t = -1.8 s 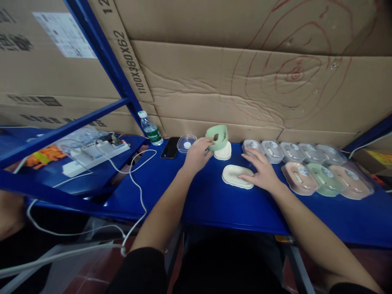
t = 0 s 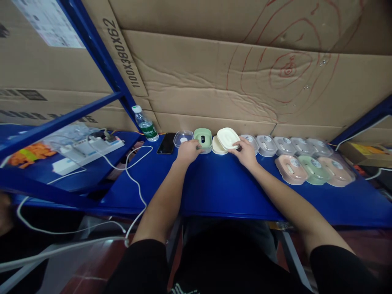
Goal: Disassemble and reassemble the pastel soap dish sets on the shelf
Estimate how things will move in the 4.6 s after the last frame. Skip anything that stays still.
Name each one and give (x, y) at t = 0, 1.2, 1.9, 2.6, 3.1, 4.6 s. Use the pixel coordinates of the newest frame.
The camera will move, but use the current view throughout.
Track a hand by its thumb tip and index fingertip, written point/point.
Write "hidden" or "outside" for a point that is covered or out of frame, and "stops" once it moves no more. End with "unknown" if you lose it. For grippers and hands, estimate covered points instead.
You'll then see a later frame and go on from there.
cream soap dish base: (228, 139) (219, 143) stops
clear soap dish lid: (249, 142) (249, 142) (252, 141) (241, 155) (243, 156) (182, 138)
grey slotted soap dish tray: (250, 145) (250, 145) (252, 144) (240, 158) stops
left hand: (202, 151)/(201, 149) (197, 149)/(198, 144) (213, 151)/(211, 143) (227, 164)/(225, 151) (226, 155)/(229, 150) (187, 145)/(181, 144)
right hand: (228, 150)/(232, 146) (219, 154)/(220, 147) (230, 147)/(235, 138) (237, 165)/(238, 149) (239, 166)/(239, 149) (252, 144)/(253, 144)

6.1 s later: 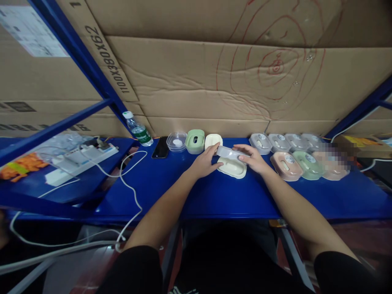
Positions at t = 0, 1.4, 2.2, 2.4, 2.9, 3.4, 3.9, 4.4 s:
grey slotted soap dish tray: (230, 154) (239, 149) (192, 132) (195, 135) stops
cream soap dish base: (233, 168) (233, 168) (231, 167) (231, 167) (231, 167) (232, 161) (218, 134) (214, 144)
left hand: (222, 164)/(221, 143) (225, 163)/(224, 146) (191, 141)/(187, 141) (194, 144)/(189, 142) (195, 146)/(190, 144) (196, 144)/(190, 138) (200, 147)/(194, 139) (206, 151)/(198, 139)
right hand: (237, 157)/(233, 147) (251, 137)/(248, 146) (234, 158)/(232, 154) (234, 159)/(233, 154) (236, 162)/(234, 159) (240, 157)/(238, 156) (224, 138)/(227, 133) (211, 156)/(217, 140)

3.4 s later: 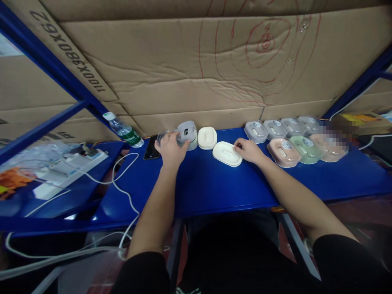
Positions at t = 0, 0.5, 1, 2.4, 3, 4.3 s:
cream soap dish base: (227, 154) (210, 127) (207, 137) stops
clear soap dish lid: (255, 130) (255, 130) (255, 130) (250, 129) (245, 130) (242, 131)
grey slotted soap dish tray: (255, 133) (255, 133) (255, 133) (248, 132) (245, 133) (242, 134)
left hand: (188, 140)/(181, 134) (193, 142)/(185, 135) (200, 146)/(190, 134) (186, 140)/(187, 137) (187, 142)/(190, 137) (191, 143)/(190, 135)
right hand: (235, 148)/(234, 148) (217, 131)/(220, 124) (206, 151)/(211, 133) (242, 137)/(249, 125) (241, 139)/(247, 126) (238, 139)/(246, 126)

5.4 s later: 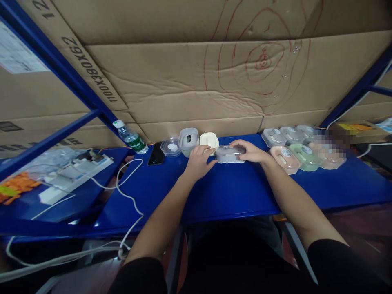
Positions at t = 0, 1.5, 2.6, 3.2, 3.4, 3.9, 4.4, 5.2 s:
clear soap dish lid: (230, 152) (166, 135) (169, 144) stops
grey slotted soap dish tray: (230, 156) (230, 163) (227, 165) (223, 161) (222, 160) (222, 157) (220, 156) (228, 144)
cream soap dish base: (230, 162) (230, 172) (226, 175) (224, 172) stops
left hand: (215, 160)/(215, 150) (171, 144)/(166, 143) (217, 162)/(215, 150) (222, 177)/(216, 145) (220, 176)/(215, 145) (215, 165)/(215, 145) (213, 160)/(217, 147) (220, 165)/(217, 154)
right hand: (236, 158)/(230, 148) (230, 149)/(229, 147) (231, 181)/(222, 157) (227, 174)/(219, 153) (226, 171)/(220, 151) (224, 168)/(220, 151) (226, 162)/(219, 151) (239, 132)/(238, 138)

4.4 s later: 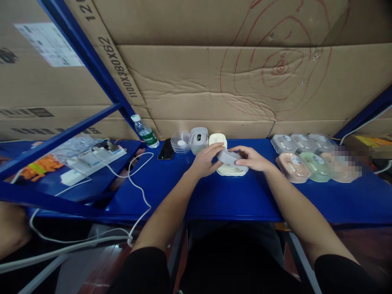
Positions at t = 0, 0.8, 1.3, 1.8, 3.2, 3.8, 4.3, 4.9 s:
grey slotted soap dish tray: (228, 157) (237, 146) (197, 133) stops
cream soap dish base: (233, 170) (233, 170) (233, 170) (233, 166) (216, 141) stops
clear soap dish lid: (294, 165) (294, 165) (294, 165) (294, 165) (294, 165) (269, 161) (250, 157) (240, 160)
pink slotted soap dish tray: (294, 168) (294, 168) (294, 168) (294, 168) (294, 168) (285, 169) (249, 161) (240, 166)
left hand: (221, 160)/(226, 148) (228, 166)/(226, 155) (198, 141)/(192, 137) (201, 144)/(195, 139) (201, 144)/(193, 135) (210, 145)/(204, 137) (227, 159)/(225, 154) (226, 159)/(231, 155)
right hand: (234, 164)/(228, 152) (249, 135)/(248, 141) (233, 156)/(233, 150) (240, 161)/(239, 160) (218, 147)/(223, 141) (259, 151)/(268, 141) (248, 171)/(245, 149) (236, 166)/(235, 148)

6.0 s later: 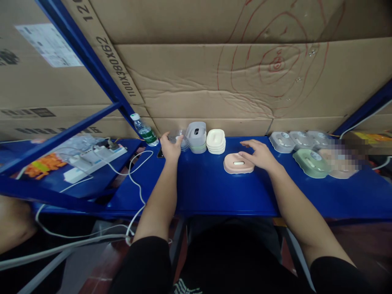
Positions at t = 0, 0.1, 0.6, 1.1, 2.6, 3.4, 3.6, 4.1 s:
pink slotted soap dish tray: (238, 163) (238, 163) (232, 163) (231, 159) (204, 122) (195, 128) stops
cream soap dish base: (238, 171) (238, 171) (230, 172) hidden (240, 172) (240, 172) (241, 171) (234, 155)
left hand: (180, 137)/(169, 133) (181, 138)/(170, 134) (199, 140)/(196, 136) (224, 173)/(223, 149) (206, 141)/(199, 138) (196, 137)/(185, 130) stops
right hand: (240, 153)/(239, 144) (240, 158)/(239, 146) (236, 174)/(231, 154) (232, 170)/(229, 150) (242, 144)/(245, 139) (242, 167)/(244, 165) (243, 164)/(244, 165) (240, 152)/(240, 149)

